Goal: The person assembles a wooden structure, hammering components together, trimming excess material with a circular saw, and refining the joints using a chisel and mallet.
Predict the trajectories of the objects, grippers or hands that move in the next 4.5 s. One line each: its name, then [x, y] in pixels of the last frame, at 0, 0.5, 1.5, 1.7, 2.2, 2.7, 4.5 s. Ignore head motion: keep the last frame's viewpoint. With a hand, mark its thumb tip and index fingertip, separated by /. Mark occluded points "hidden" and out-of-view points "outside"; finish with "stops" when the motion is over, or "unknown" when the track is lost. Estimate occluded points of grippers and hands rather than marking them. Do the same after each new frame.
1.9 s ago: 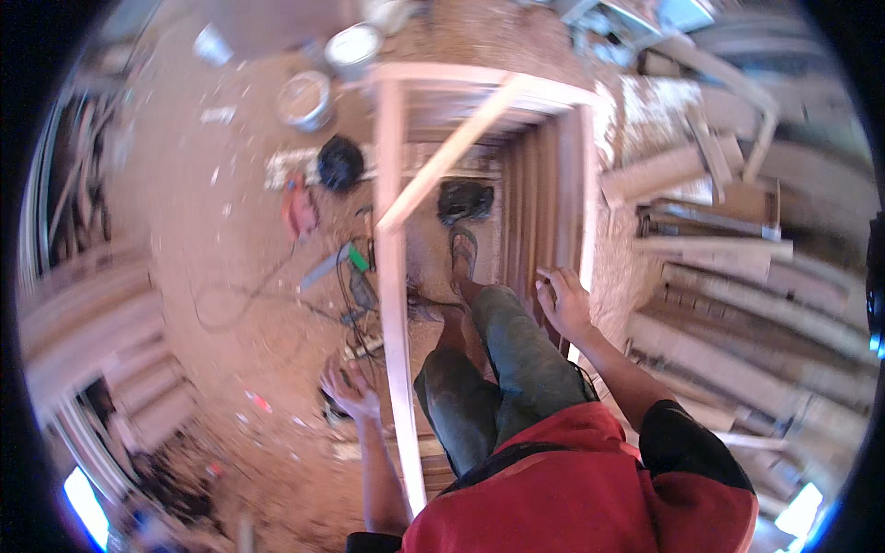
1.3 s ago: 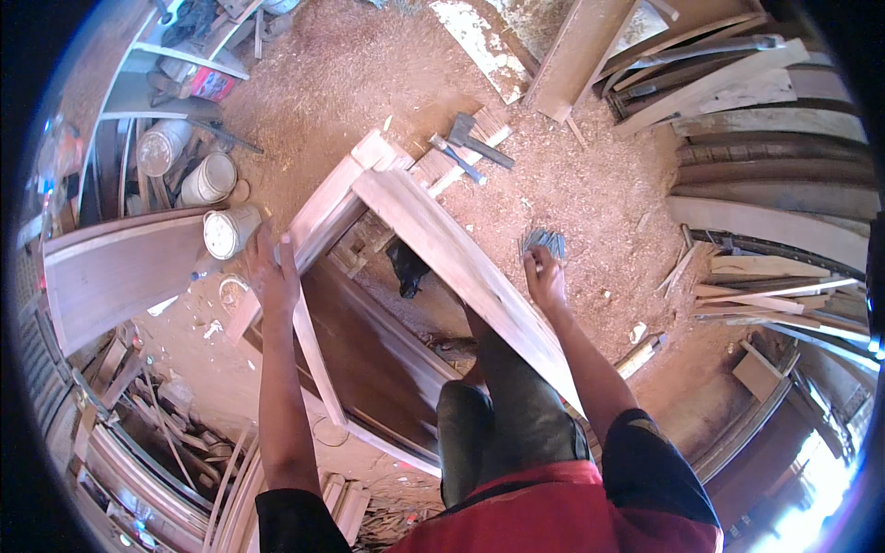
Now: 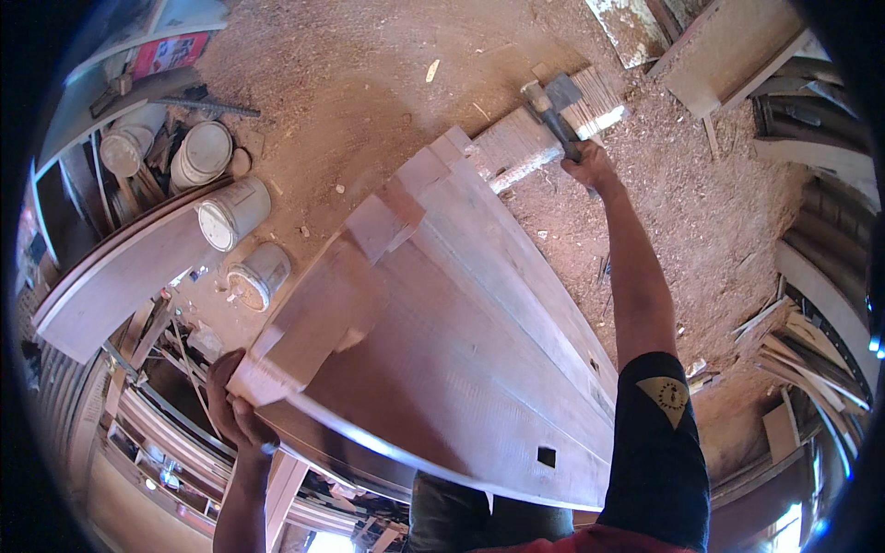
hatchet with dark wooden handle: [566, 113] [610, 305] hidden hidden hidden hidden hidden
wooden-handled chisel: [550, 118] [599, 317] hidden hidden hidden hidden outside
left hand: [236, 398]/[236, 356] [257, 374]/[238, 341] unknown
right hand: [561, 165]/[567, 151] [579, 339]/[583, 324] outside outside/[715, 523] [794, 492]/[815, 443] unknown

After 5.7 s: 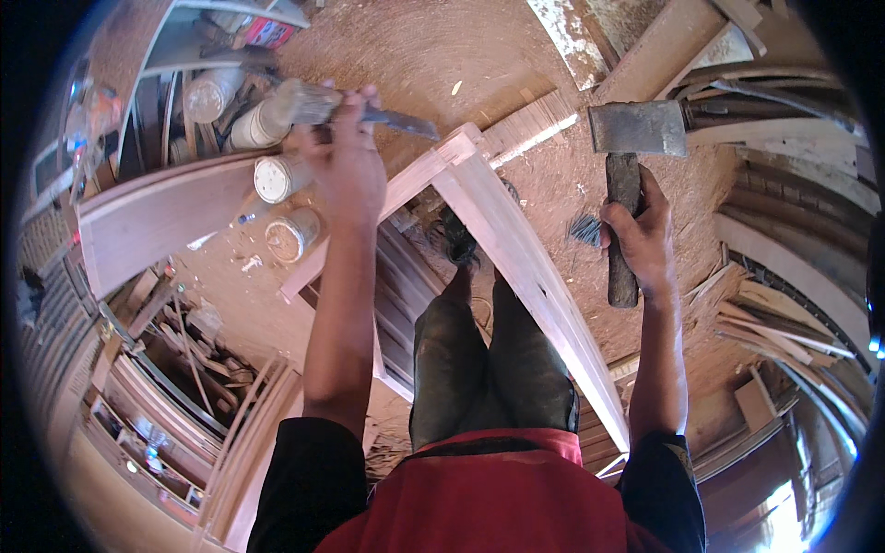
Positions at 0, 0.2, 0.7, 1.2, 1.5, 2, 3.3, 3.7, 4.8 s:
hatchet with dark wooden handle: [624, 166] [600, 154] [535, 175] [231, 260] [292, 209] [344, 209] [383, 185] [440, 170] [496, 260]
wooden-handled chisel: [346, 113] [363, 154] [379, 171] [388, 148] [388, 148] [397, 160] hidden [430, 168] [256, 374]
left hand: [354, 96]/[335, 84] [390, 142]/[358, 131] [408, 157]/[393, 153] [420, 146]/[394, 127] [423, 146]/[393, 124] [420, 150]/[392, 132] [429, 145]/[413, 127] [445, 169]/[424, 142] [232, 378]/[238, 376]
right hand: [608, 203]/[616, 170] [582, 202]/[593, 161] [517, 244]/[540, 166] [338, 312]/[259, 257] [385, 239]/[345, 202] [413, 244]/[381, 202] [459, 197]/[423, 151] [507, 181]/[474, 152] [494, 295]/[500, 279]

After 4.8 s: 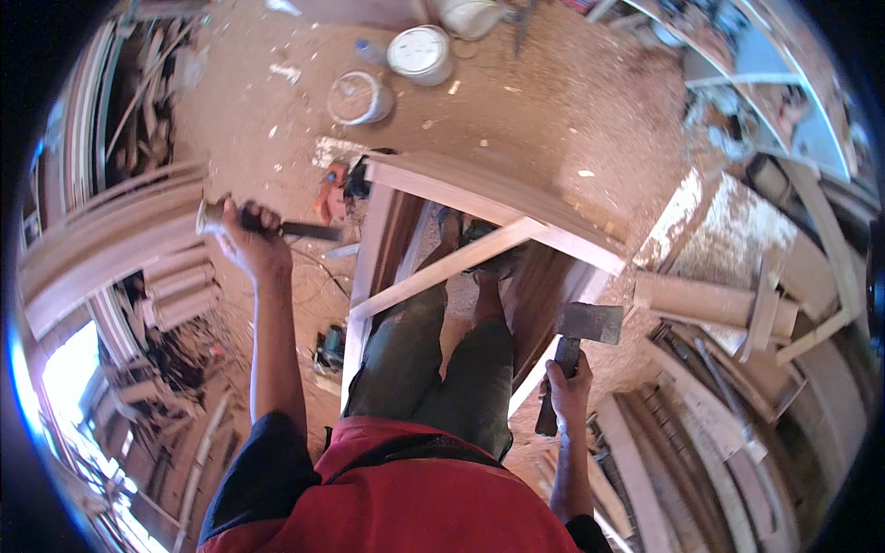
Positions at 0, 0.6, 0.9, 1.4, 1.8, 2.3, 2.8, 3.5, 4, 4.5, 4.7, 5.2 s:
hatchet with dark wooden handle: [571, 346] [457, 146] [361, 111] [240, 98] [244, 104] [165, 101] [176, 130] [211, 112] [194, 127] [236, 130] [203, 110] [236, 139]
wooden-handled chisel: [265, 224] [283, 154] [292, 147] [296, 142] [310, 140] [298, 145] [302, 144] [309, 147] [307, 154] [310, 153] [311, 150] [324, 155]
left hand: [231, 198]/[237, 201] [273, 132]/[277, 136] [285, 126]/[289, 127] [294, 119]/[296, 125] [308, 117]/[312, 125] [301, 130]/[300, 133] [301, 123]/[302, 132] [309, 129]/[309, 135] [307, 135]/[306, 142] [311, 135]/[311, 142] [315, 134]/[315, 140] [322, 134]/[321, 139]
right hand: [550, 362]/[559, 356] [448, 185]/[458, 163] [360, 145]/[369, 123] [245, 113]/[252, 88] [246, 98]/[251, 84] [165, 120]/[177, 106] [178, 134]/[182, 117] [214, 122]/[223, 99] [196, 131]/[203, 110] [239, 124]/[238, 108] [217, 118]/[213, 102] [238, 133]/[235, 115]

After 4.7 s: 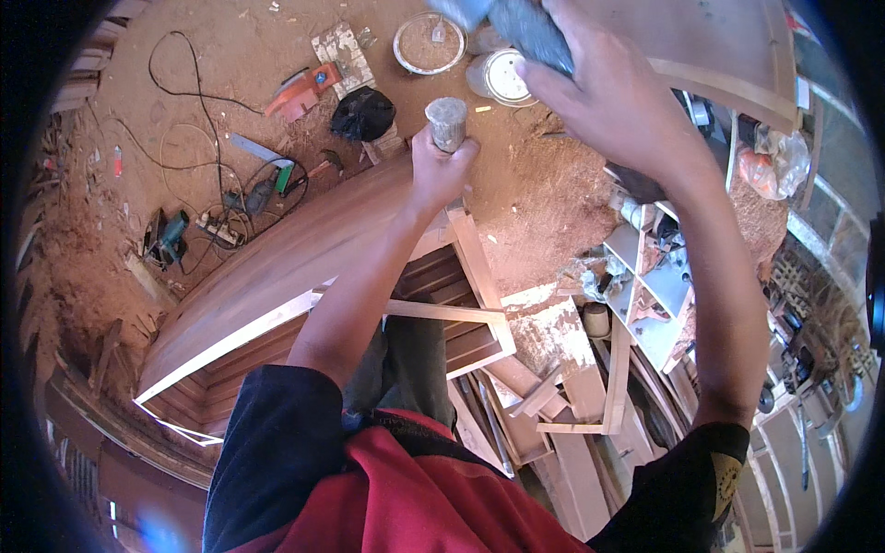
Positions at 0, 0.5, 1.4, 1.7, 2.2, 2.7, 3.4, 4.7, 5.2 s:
hatchet with dark wooden handle: [519, 22] [479, 103] [584, 346] [556, 353] [551, 421] [496, 350] [486, 325] [433, 370] [284, 363]
wooden-handled chisel: [448, 144] [446, 157] [498, 273] [493, 274] [492, 273] [495, 271] [472, 233] [245, 397] [245, 436]
left hand: [471, 143]/[462, 143] [468, 141]/[460, 141] [511, 308]/[518, 298] [505, 299]/[511, 290] [501, 296]/[506, 283] [502, 291]/[511, 278] [481, 266]/[488, 252] [256, 402]/[249, 398] [250, 437]/[251, 435]
right hand: [530, 87]/[532, 38] [504, 123]/[508, 78] [559, 352]/[573, 344] [532, 362]/[546, 351] [523, 389]/[537, 385] [485, 359]/[491, 353] [466, 342]/[481, 337] [426, 390]/[437, 379] [301, 383]/[303, 371]

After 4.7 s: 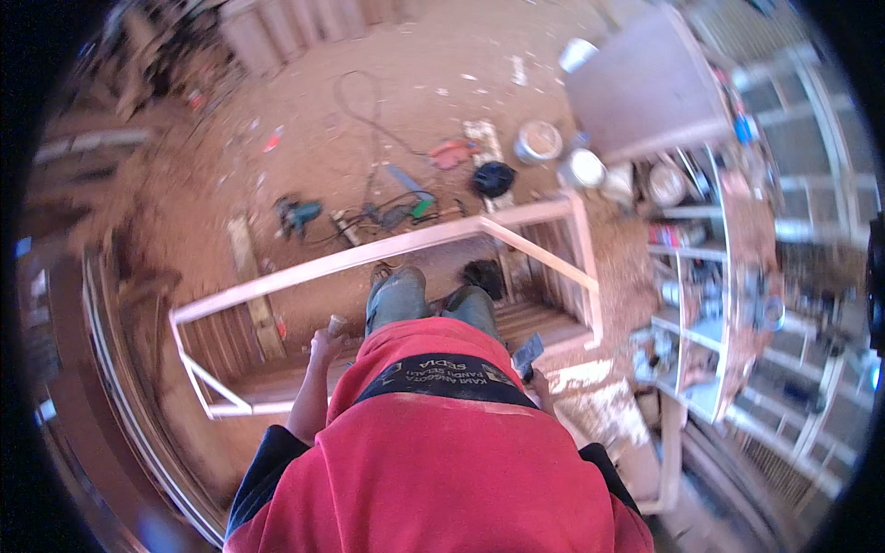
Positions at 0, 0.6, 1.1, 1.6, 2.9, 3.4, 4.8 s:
hatchet with dark wooden handle: [524, 359] [419, 273] [270, 265] [207, 274] [118, 248] [122, 251] [140, 265]
wooden-handled chisel: [333, 330] [286, 404] [243, 413] [139, 333] [151, 297] stops
left hand: [344, 337]/[335, 337] [295, 401]/[292, 408] [238, 404]/[242, 409] [141, 327]/[142, 328] [154, 293]/[154, 290] stops
right hand: [515, 379]/[526, 373] [423, 301]/[428, 292] [282, 272]/[281, 268] [210, 284]/[211, 278] [120, 261]/[122, 255] [125, 270]/[130, 261] [142, 277]/[145, 271]

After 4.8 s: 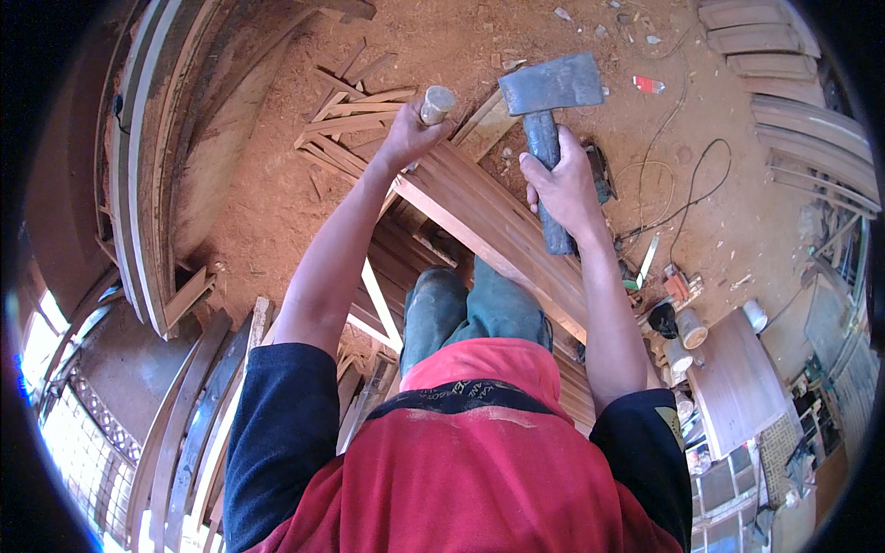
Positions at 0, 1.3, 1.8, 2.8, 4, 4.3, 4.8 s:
hatchet with dark wooden handle: [542, 124] [494, 116] [485, 136] [272, 323] [260, 369] [269, 366] [275, 362]
wooden-handled chisel: [430, 115] [444, 123] [427, 131] [297, 326] [299, 323] [302, 316] [308, 310]
left hand: [451, 124]/[448, 116] [449, 144]/[449, 137] [448, 142]/[446, 138] [283, 321]/[286, 327] [288, 318]/[292, 319] [288, 313]/[292, 314] [295, 308]/[295, 308]
right hand: [525, 158]/[539, 154] [488, 153]/[504, 128] [477, 176]/[492, 152] [284, 338]/[275, 317] [256, 365]/[254, 360] [263, 364]/[261, 359] [274, 361]/[267, 354]

